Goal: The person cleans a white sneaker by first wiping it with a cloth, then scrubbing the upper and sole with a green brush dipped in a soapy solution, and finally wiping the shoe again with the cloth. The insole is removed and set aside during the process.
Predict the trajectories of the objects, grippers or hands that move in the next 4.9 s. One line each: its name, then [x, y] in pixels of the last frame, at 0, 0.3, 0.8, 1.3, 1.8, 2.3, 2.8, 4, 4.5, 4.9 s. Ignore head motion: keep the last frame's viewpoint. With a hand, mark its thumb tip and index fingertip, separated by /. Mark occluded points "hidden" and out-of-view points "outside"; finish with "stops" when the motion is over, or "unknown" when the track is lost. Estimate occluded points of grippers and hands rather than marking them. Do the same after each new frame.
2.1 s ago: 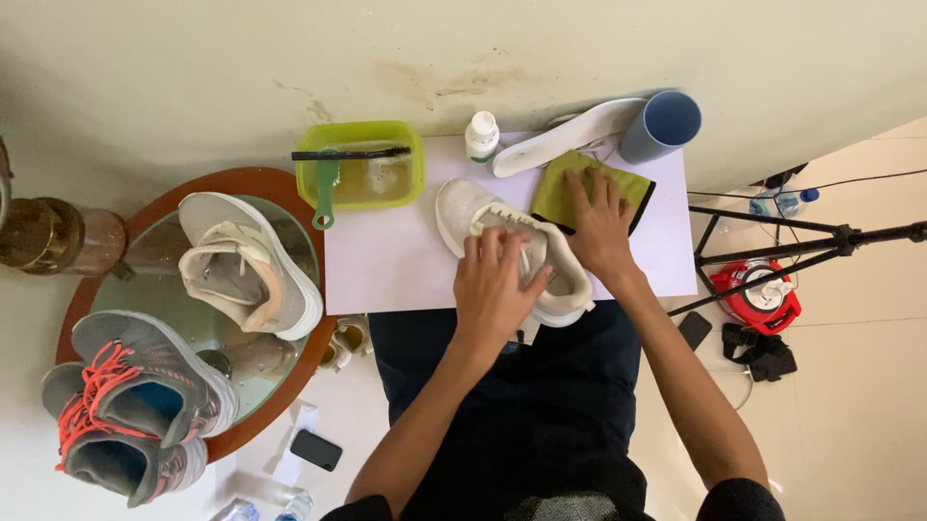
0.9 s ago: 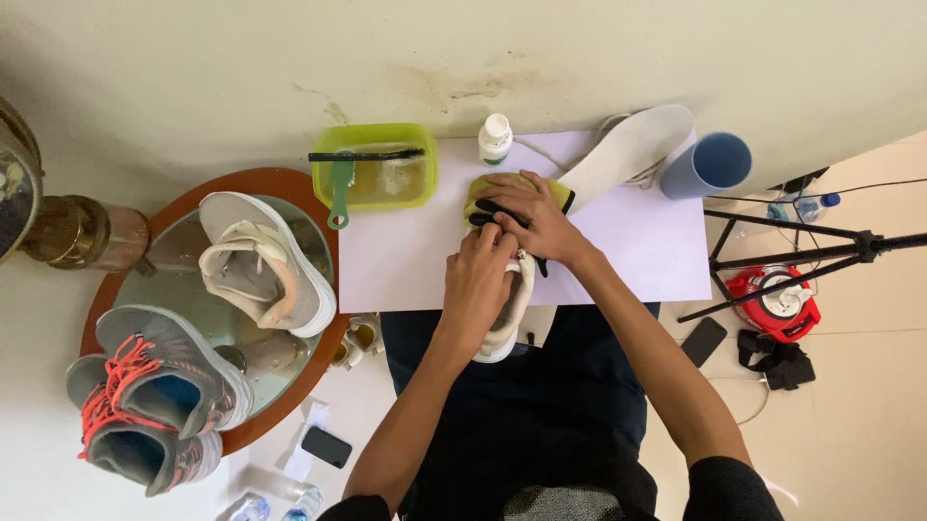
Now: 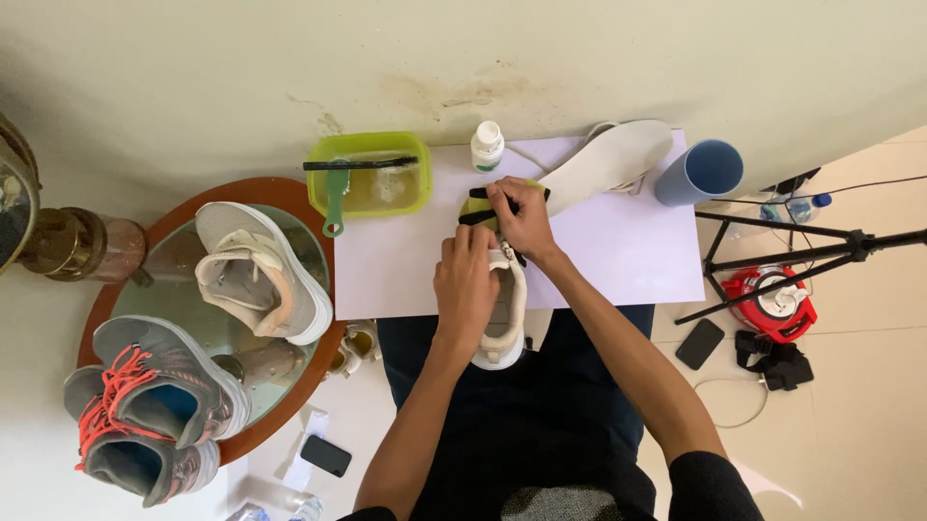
white unlaced sneaker: [500, 278] [490, 266] stops
yellow-green cloth with black trim: [494, 208] [484, 197] [579, 256] [593, 241] stops
white insole: [605, 161] [605, 161] [605, 161] [585, 163] stops
blue plastic cup: [701, 172] [701, 172] [701, 172] [701, 172] [701, 172] [707, 171] [709, 155] [700, 130] [684, 136] [685, 138]
left hand: [489, 272]/[489, 252] [473, 266]/[481, 245] [469, 263]/[477, 239] [478, 263]/[485, 238] [479, 263]/[488, 240] [482, 266]/[490, 239] [483, 268]/[492, 244] [480, 268]/[491, 244] [470, 266]/[483, 245] [471, 266]/[485, 245]
right hand: [489, 184]/[500, 214] [503, 163]/[503, 195] [571, 213]/[567, 212] [558, 199]/[552, 176] [599, 180]/[597, 156] [670, 172]/[750, 157] [664, 159]/[758, 138] [664, 142]/[736, 111] [645, 149]/[717, 118] [644, 161]/[711, 128]

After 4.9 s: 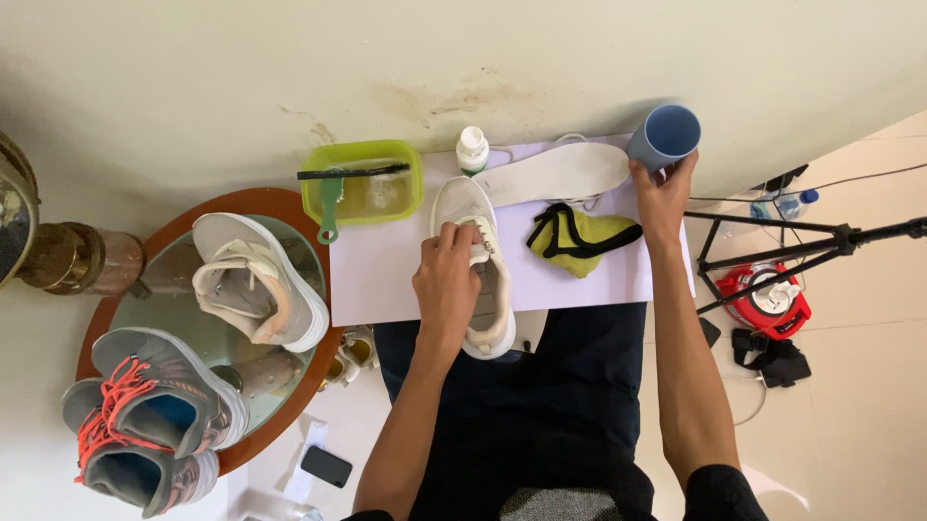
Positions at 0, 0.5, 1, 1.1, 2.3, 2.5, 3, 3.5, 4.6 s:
yellow-green cloth with black trim: [578, 239] [578, 239] [578, 239] [578, 239] [555, 234] [544, 226] [557, 232] [543, 222] [554, 176]
white insole: [553, 174] [554, 174] [629, 204] [676, 215] [658, 263] [650, 250] [646, 241] stops
left hand: [461, 269]/[473, 248] [462, 271]/[472, 249] [453, 264]/[472, 241] [456, 263]/[474, 241] [587, 228]/[595, 223] [559, 218]/[570, 205] [506, 267]/[509, 220] [467, 275]/[481, 231] [476, 253]/[478, 227]
right hand: [626, 162]/[689, 128] [618, 172]/[622, 180] [713, 230]/[733, 211] [729, 270]/[755, 255] [658, 319]/[677, 306] [658, 305]/[680, 289] [669, 289]/[692, 267] [542, 252]/[524, 208] [497, 278]/[499, 206]

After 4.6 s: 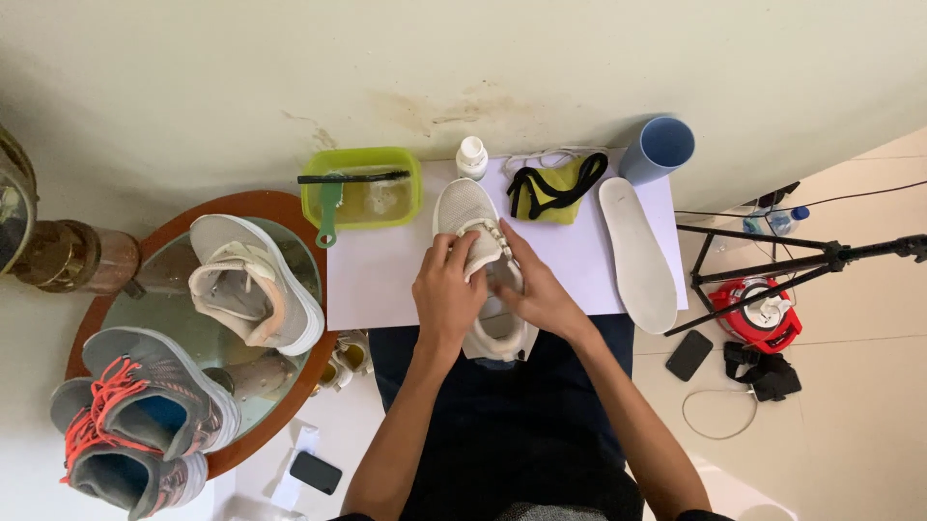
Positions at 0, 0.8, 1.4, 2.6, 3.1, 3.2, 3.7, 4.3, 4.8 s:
white unlaced sneaker: [479, 268] [487, 278] [499, 280] [497, 268] stops
green scrub brush: [330, 208] [323, 203] [369, 191] [354, 218] [358, 213] [374, 216] [442, 261] [431, 256] [432, 258]
left hand: [474, 263]/[477, 237] [319, 226]/[310, 209] [357, 203]/[361, 190] [342, 233]/[341, 222] [347, 237]/[346, 218] [358, 236]/[362, 223] [430, 257]/[432, 255] [422, 251]/[424, 246] [424, 255]/[424, 245]
right hand: [494, 287]/[498, 217] [517, 285]/[521, 244] [487, 296]/[512, 234] [498, 245]/[499, 183] [497, 242]/[499, 183] [494, 242]/[497, 181] [489, 239]/[492, 180] [493, 238]/[495, 181] [496, 235]/[498, 176]

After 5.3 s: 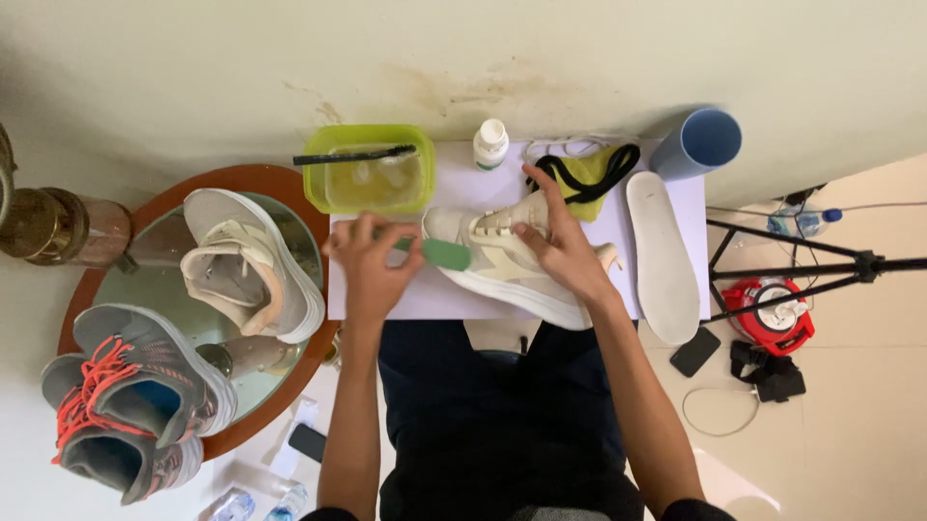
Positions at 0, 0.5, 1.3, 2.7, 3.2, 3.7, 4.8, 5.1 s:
green scrub brush: [429, 250] [455, 240] [466, 240] [491, 246] [460, 229] [441, 242] [485, 257] [513, 272]
left hand: [418, 247]/[417, 240] [442, 233]/[444, 228] [451, 233]/[453, 227] [477, 237]/[480, 235] [449, 224]/[447, 220] [427, 237]/[431, 231] [475, 246]/[483, 246] [503, 265]/[510, 263]
right hand: [515, 227]/[524, 163] [523, 219]/[524, 164] [528, 210]/[533, 169] [517, 217]/[518, 162] [528, 202]/[532, 145] [527, 216]/[530, 154] [518, 223]/[518, 162] [516, 224]/[515, 165]

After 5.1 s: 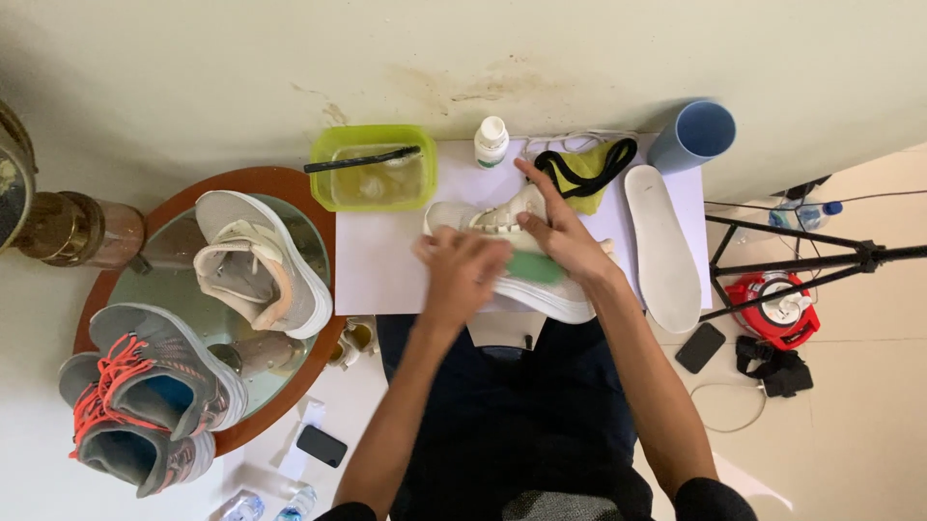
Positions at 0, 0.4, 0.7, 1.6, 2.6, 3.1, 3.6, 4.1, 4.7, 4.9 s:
green scrub brush: [516, 263] [501, 263] [469, 244] [505, 266] [521, 266] [470, 255] [487, 264] [454, 261] [451, 257] [424, 244]
left hand: [506, 257]/[512, 254] [484, 254]/[485, 255] [459, 235]/[459, 234] [497, 258]/[494, 264] [511, 264]/[515, 262] [460, 253]/[466, 251] [479, 261]/[490, 265] [452, 251]/[444, 250] [448, 250]/[437, 229] [423, 236]/[408, 215]
right hand: [518, 215]/[515, 158] [520, 213]/[517, 156] [524, 215]/[520, 159] [515, 222]/[509, 174] [519, 221]/[511, 174] [520, 218]/[516, 170] [516, 220]/[511, 172] [515, 224]/[505, 174] [514, 222]/[509, 167] [515, 219]/[510, 164]

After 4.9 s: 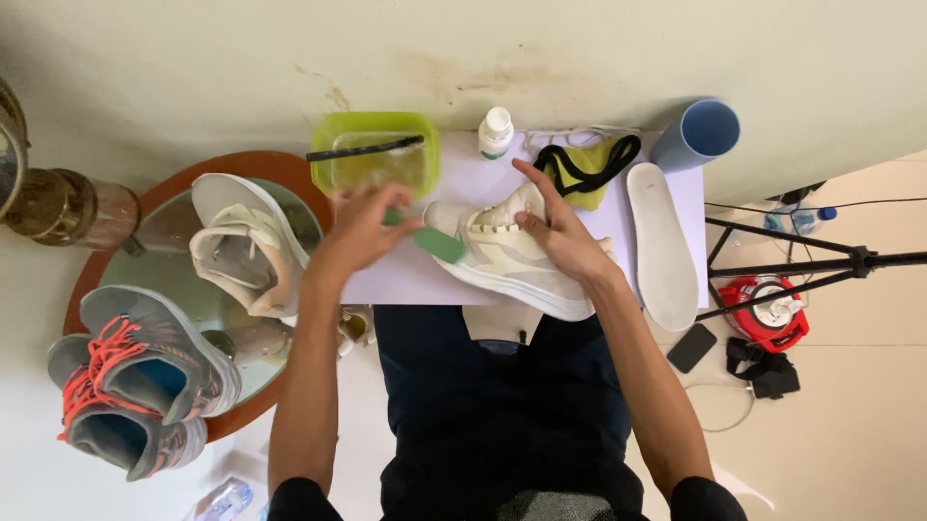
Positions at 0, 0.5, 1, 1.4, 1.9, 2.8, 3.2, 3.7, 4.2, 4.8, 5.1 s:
green scrub brush: [424, 236] [376, 204] [384, 166] [369, 162] [435, 218] [448, 224] [430, 214] [469, 247] [445, 244] [484, 268] [464, 252]
left hand: [424, 228]/[409, 206] [375, 196]/[351, 184] [370, 168]/[366, 165] [339, 167]/[334, 163] [430, 210]/[426, 210] [443, 214]/[438, 210] [423, 202]/[416, 196] [468, 236]/[467, 231] [441, 232]/[437, 228] [483, 249]/[480, 250] [459, 238]/[458, 235]
right hand: [519, 213]/[515, 157] [520, 207]/[519, 151] [521, 203]/[522, 147] [528, 200]/[529, 143] [523, 202]/[523, 147] [526, 203]/[527, 147] [525, 205]/[529, 142] [522, 211]/[523, 150] [517, 222]/[516, 159] [513, 219]/[486, 191] [514, 221]/[493, 186]

